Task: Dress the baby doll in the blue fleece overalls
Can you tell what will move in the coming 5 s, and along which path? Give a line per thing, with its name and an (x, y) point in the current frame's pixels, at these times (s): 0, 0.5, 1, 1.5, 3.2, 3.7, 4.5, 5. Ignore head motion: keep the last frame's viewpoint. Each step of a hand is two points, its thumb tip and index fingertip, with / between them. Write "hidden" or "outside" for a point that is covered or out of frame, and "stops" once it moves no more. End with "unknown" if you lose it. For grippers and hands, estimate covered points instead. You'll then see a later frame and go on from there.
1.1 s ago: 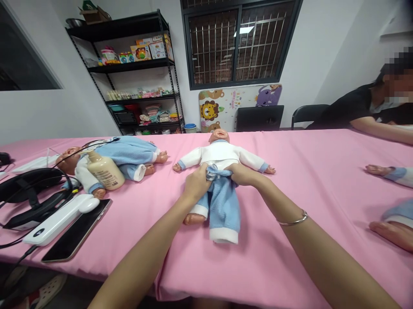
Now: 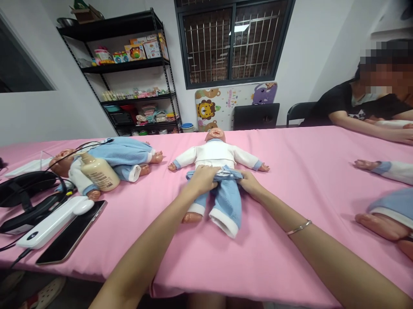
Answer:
baby doll in white top: (216, 162) (216, 164) (216, 165) (216, 165) (214, 172) (214, 168) (217, 173) (216, 177)
blue fleece overalls: (218, 191) (218, 195) (215, 189) (213, 182) (214, 189) (215, 181) (217, 192) (217, 197)
left hand: (216, 182)/(222, 171) (213, 183)/(221, 176) (210, 180)/(220, 177) (200, 177)/(201, 170) (197, 171)/(198, 168) (193, 173)/(196, 183) (197, 176)/(193, 166) (195, 183)/(194, 186)
right hand: (233, 180)/(226, 178) (239, 193)/(229, 179) (236, 179)/(227, 171) (237, 180)/(232, 175) (239, 178)/(238, 176) (235, 170)/(235, 173) (241, 177)/(241, 172) (241, 177)/(234, 171)

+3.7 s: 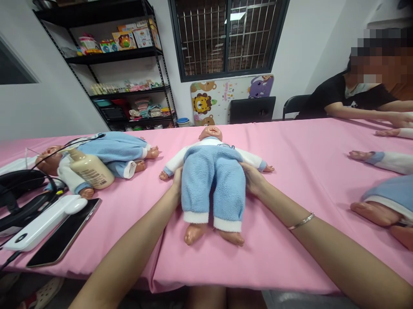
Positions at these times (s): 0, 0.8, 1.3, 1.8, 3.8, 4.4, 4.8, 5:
baby doll in white top: (212, 161) (215, 167) (214, 170) (216, 171) (217, 170) (214, 173) stops
blue fleece overalls: (214, 175) (215, 186) (216, 191) (219, 194) (219, 190) (217, 196) stops
left hand: (190, 167)/(193, 177) (195, 170)/(191, 160) (192, 178)/(191, 180) (206, 176)/(204, 174) (197, 173)/(197, 172) (189, 167)/(187, 166) (194, 160)/(188, 170) (192, 162)/(189, 160)
right hand: (234, 163)/(233, 166) (240, 170)/(239, 165) (239, 170)/(233, 165) (231, 172)/(233, 177) (240, 167)/(240, 167) (236, 158)/(237, 162) (234, 161)/(239, 166) (235, 163)/(237, 159)

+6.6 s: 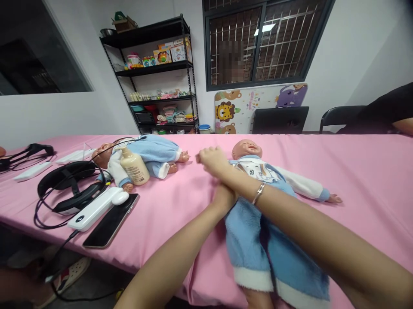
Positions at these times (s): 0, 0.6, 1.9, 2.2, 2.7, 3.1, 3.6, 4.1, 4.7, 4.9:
baby doll in white top: (258, 191) (249, 187) (246, 185) (246, 183) (250, 183) (248, 183) (245, 181) (257, 182) (247, 184) (244, 185)
blue fleece overalls: (263, 218) (251, 210) (250, 209) (247, 207) (250, 210) (248, 210) (243, 205) (253, 203) (249, 208) (248, 209)
left hand: (239, 180)/(239, 169) (225, 175)/(220, 155) (192, 170)/(190, 166) (190, 165)/(194, 161) (226, 196)/(236, 173) (225, 184)/(231, 184) (212, 177)/(219, 174) (267, 173)/(273, 172) (268, 171)/(272, 159) (269, 170)/(265, 161)
right hand: (207, 161)/(204, 157) (233, 168)/(224, 173) (249, 156)/(254, 165) (277, 182)/(276, 182) (280, 195)/(270, 183) (281, 192)/(272, 185) (278, 182)/(274, 179) (277, 179)/(270, 180) (282, 179)/(285, 163) (303, 188)/(302, 178)

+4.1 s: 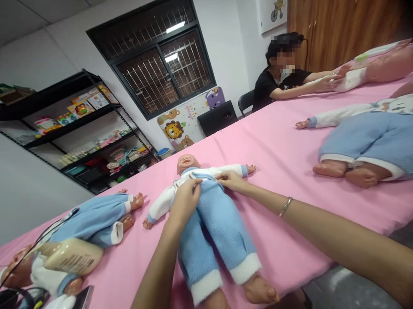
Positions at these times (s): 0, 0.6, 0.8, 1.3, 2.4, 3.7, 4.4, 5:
blue fleece overalls: (206, 217) (209, 222) (209, 223) (213, 221) (213, 223) hidden (213, 219) (213, 221)
left hand: (200, 186)/(206, 182) (206, 181)/(206, 168) (207, 179)/(204, 171) (208, 178)/(206, 175) (212, 178)/(209, 167) (148, 159)/(146, 154) (176, 192)/(180, 193) (174, 190)/(178, 195)
right hand: (216, 183)/(215, 184) (222, 179)/(218, 164) (240, 175)/(237, 167) (227, 167)/(222, 156) (219, 181)/(210, 180) unknown

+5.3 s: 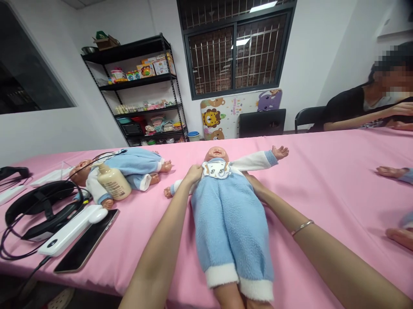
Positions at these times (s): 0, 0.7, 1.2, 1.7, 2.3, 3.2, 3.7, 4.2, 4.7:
baby doll in white top: (223, 190) (222, 191) (221, 188) (224, 188) (224, 188) (225, 187) (224, 180) stops
blue fleece overalls: (226, 213) (226, 213) (225, 210) (226, 209) (227, 210) (228, 209) (227, 201) stops
left hand: (203, 168)/(206, 174) (200, 171)/(202, 174) (207, 166)/(208, 168) (207, 164)/(207, 168) (206, 168)/(206, 169) (201, 182)/(203, 170) (194, 159)/(196, 154) (197, 183)/(199, 186) (200, 189)/(208, 186)
right hand: (237, 171)/(232, 175) (239, 174)/(236, 167) (239, 173)/(233, 173) (256, 160)/(239, 166) unknown

